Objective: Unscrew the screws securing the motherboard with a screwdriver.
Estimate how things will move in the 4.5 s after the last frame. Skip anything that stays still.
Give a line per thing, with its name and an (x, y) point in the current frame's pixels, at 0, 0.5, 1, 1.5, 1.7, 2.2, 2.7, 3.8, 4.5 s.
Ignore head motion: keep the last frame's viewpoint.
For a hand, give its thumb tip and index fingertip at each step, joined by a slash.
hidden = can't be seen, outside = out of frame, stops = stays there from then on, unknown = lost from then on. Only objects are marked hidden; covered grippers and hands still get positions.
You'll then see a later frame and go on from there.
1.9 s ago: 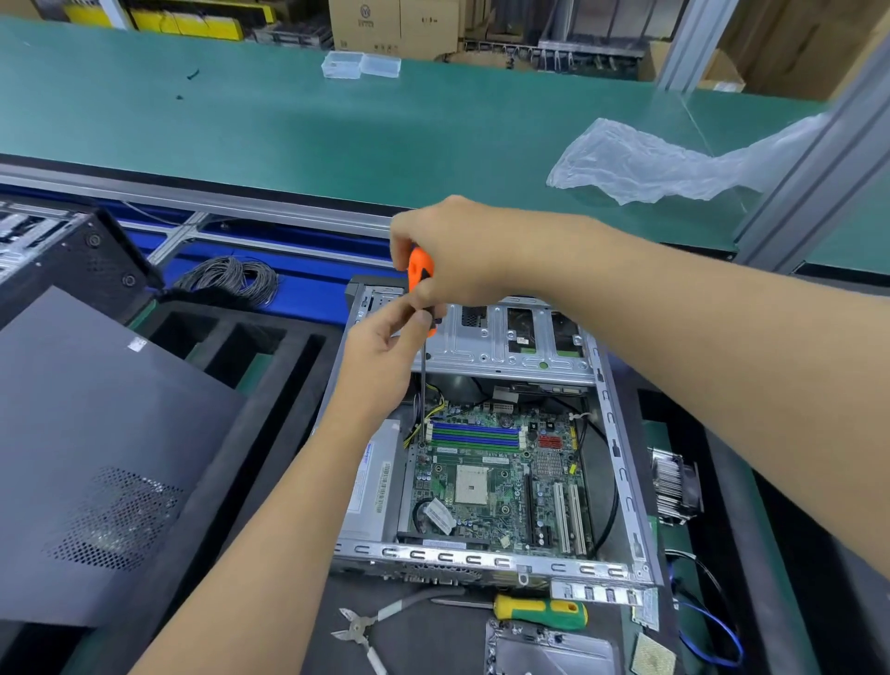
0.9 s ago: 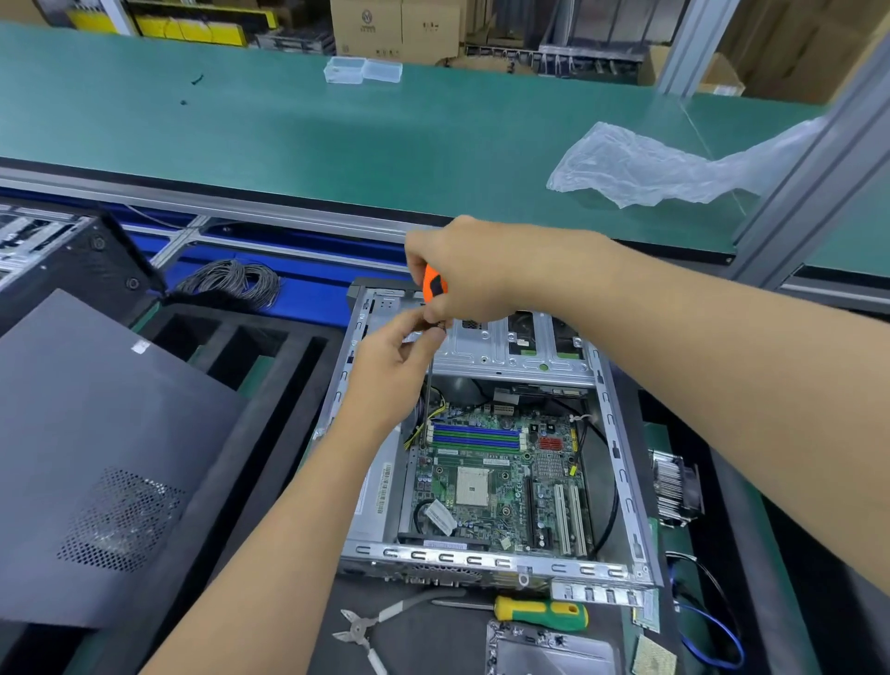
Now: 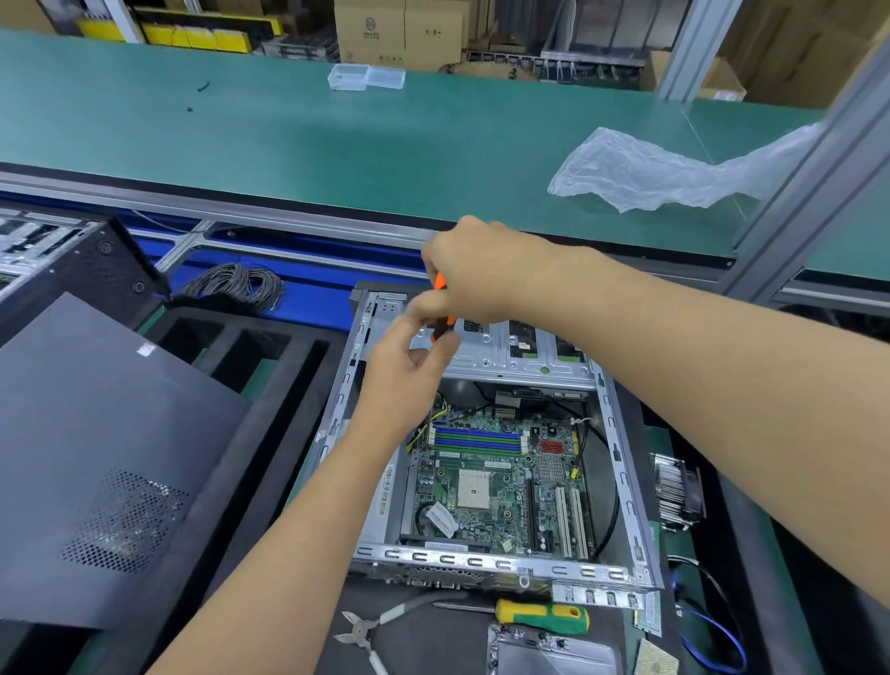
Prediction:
left hand: (448, 333)/(451, 315) (443, 331)/(445, 313) (436, 330)/(439, 311) (441, 330)/(443, 314) (442, 334)/(434, 316) (447, 332)/(431, 321) (449, 335)/(426, 313) (446, 340)/(442, 329) (456, 340)/(440, 320)
right hand: (409, 300)/(450, 280) (415, 308)/(449, 284) (413, 304)/(434, 275) (413, 314)/(423, 284) (402, 314)/(424, 275) (400, 310)/(440, 267) (396, 296)/(430, 270) (425, 322)/(412, 279) (422, 298)/(441, 281)

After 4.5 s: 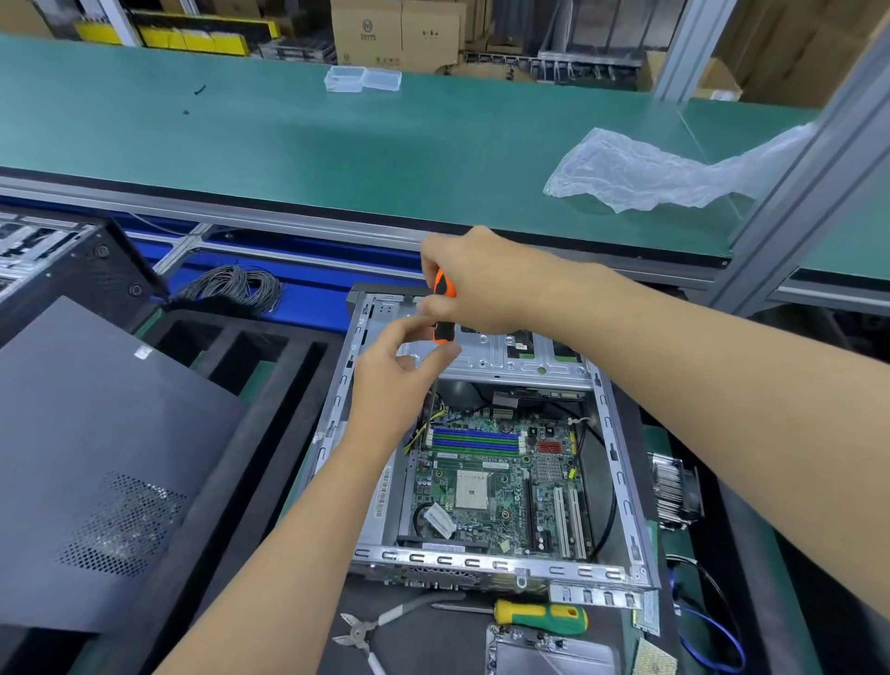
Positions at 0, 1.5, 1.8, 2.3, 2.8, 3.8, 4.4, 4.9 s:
orange and black long screwdriver: (442, 338) (700, 437) (705, 430) (734, 413) (735, 410) (636, 365) (612, 366) (610, 366)
left hand: (452, 342)/(436, 322) (473, 409)/(492, 443) (491, 420)/(486, 449) (487, 409)/(502, 454) (493, 416)/(480, 448) (571, 425)/(570, 413) (560, 421)/(559, 421) (560, 421)/(558, 421)
right hand: (417, 300)/(436, 282) (753, 409)/(757, 423) (758, 399)/(763, 411) (793, 375)/(804, 391) (793, 370)/(801, 384) (647, 317)/(677, 314) (614, 318)/(639, 307) (610, 318)/(639, 307)

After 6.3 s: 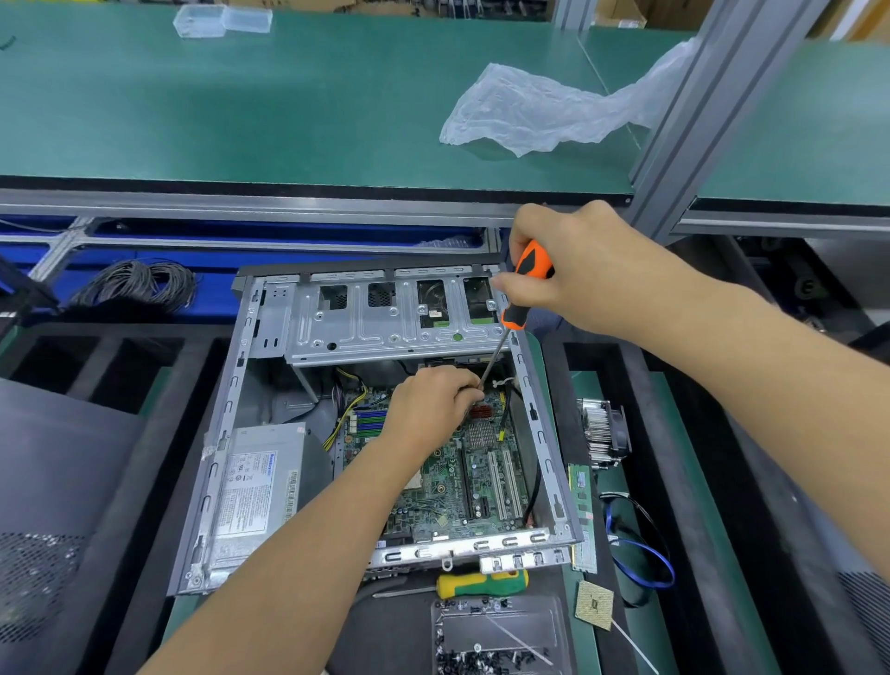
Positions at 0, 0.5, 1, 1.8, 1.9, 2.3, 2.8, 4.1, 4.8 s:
orange and black long screwdriver: (510, 326) (503, 333) (494, 326) (481, 325) (483, 322) (480, 321) (484, 321) (495, 316) (486, 310)
left hand: (478, 385)/(478, 386) (475, 390)/(474, 389) (420, 418)/(437, 407) (494, 305)/(510, 292) (491, 303)/(500, 286) (502, 308)/(504, 285) (502, 303)/(501, 282) (491, 298)/(503, 274) (507, 303)/(485, 282)
right hand: (490, 282)/(520, 257) (465, 280)/(524, 248) (452, 284)/(515, 255) (452, 271)/(465, 250) (454, 277)/(458, 239) (474, 270)/(481, 248) (481, 282)/(479, 253) (500, 272)/(480, 242) (454, 261)/(495, 221)

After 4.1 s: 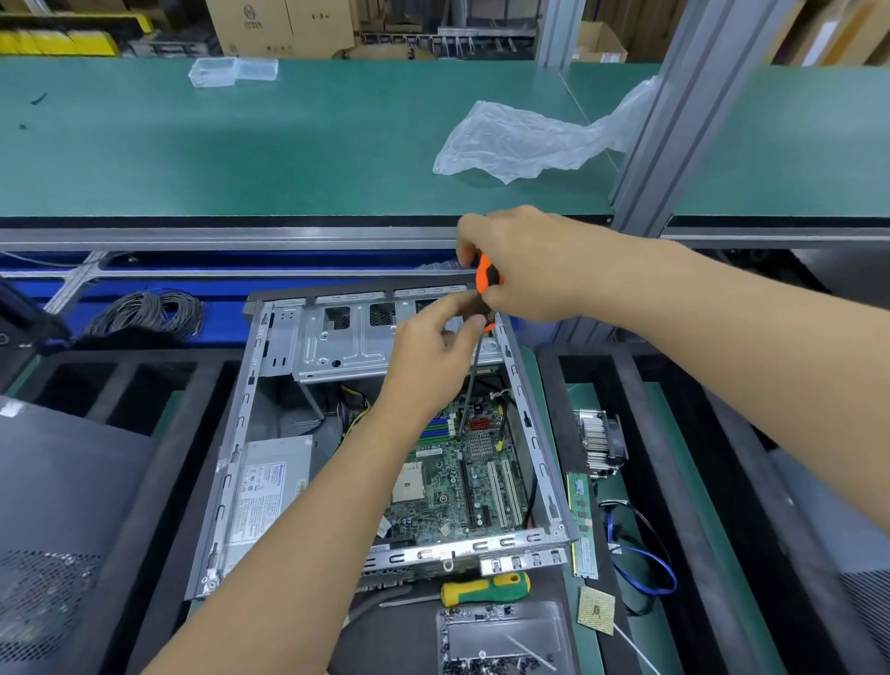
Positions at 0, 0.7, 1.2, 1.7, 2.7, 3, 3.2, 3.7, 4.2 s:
left hand: (481, 313)/(490, 290) (495, 316)/(475, 298) (493, 317)/(480, 299) (497, 322)/(483, 299) (490, 321)/(486, 294) (503, 325)/(480, 307) (495, 327)/(494, 307) (496, 324)/(490, 317) (460, 345)/(454, 367)
right hand: (486, 288)/(467, 262) (444, 280)/(480, 243) (452, 285)/(488, 252) (457, 294)/(479, 254) (473, 305)/(473, 270) (455, 289)/(493, 263) (478, 296)/(481, 267) (478, 311)/(477, 265) (488, 290)/(506, 268)

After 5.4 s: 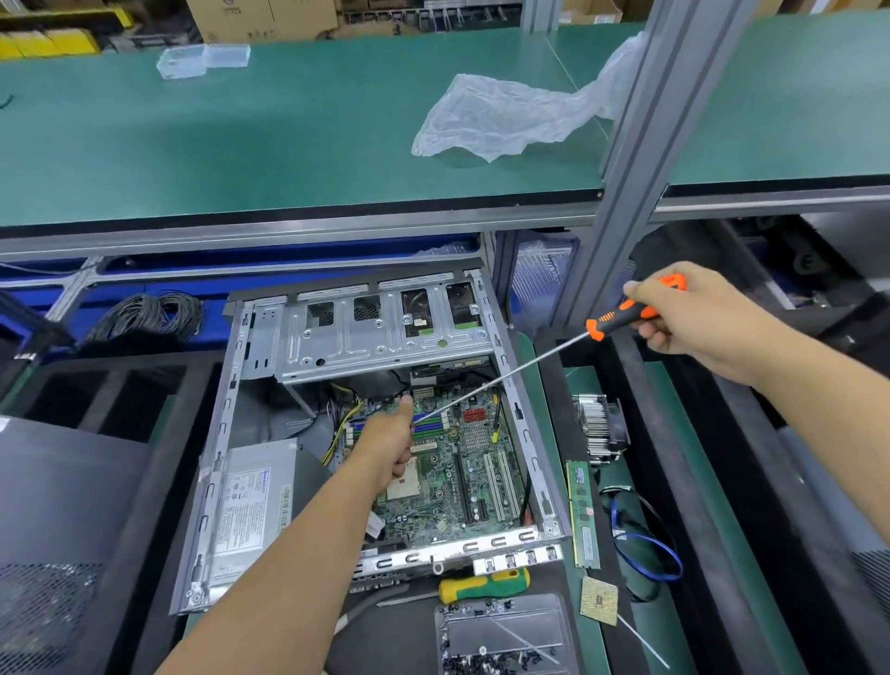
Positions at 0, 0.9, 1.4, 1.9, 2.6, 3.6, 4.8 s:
orange and black long screwdriver: (587, 334) (596, 305) (505, 299) (500, 316) (501, 321) stops
left hand: (406, 397)/(407, 429) (420, 402)/(440, 407) (493, 371)/(487, 352) (501, 359)/(498, 366) (502, 362)/(498, 371) stops
right hand: (622, 283)/(631, 302) (628, 240)/(655, 241) (485, 246)/(501, 215) (471, 267)/(493, 238) (469, 271)/(494, 244) (445, 279)/(493, 242) (457, 275)/(505, 238)

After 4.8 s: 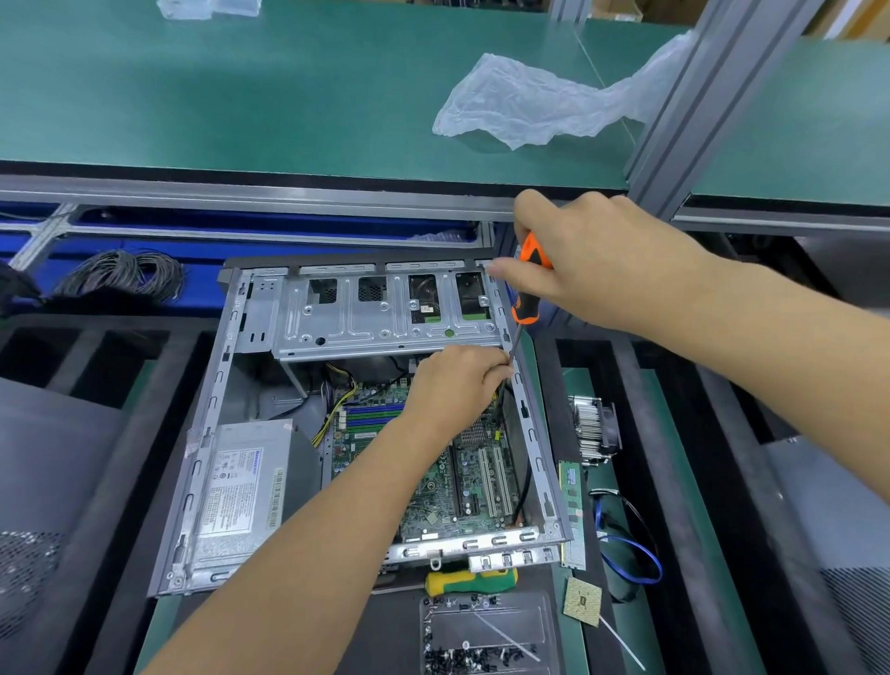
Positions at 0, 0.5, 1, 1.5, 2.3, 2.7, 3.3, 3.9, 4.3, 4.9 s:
left hand: (511, 359)/(503, 370) (511, 360)/(503, 370) (510, 361)/(502, 371) (510, 361)/(500, 370) (403, 438)/(422, 421) (400, 421)/(411, 435) (408, 420)/(413, 428) (409, 426)/(425, 431) (407, 439)/(424, 433) (412, 431)/(424, 435)
right hand: (490, 264)/(543, 231) (489, 263)/(539, 231) (476, 272)/(550, 240) (483, 278)/(546, 249) (493, 274)/(521, 250) (489, 303)/(525, 263) (517, 303)/(519, 269) (520, 305)/(513, 269) (513, 293)/(506, 257) (520, 311)/(505, 265)

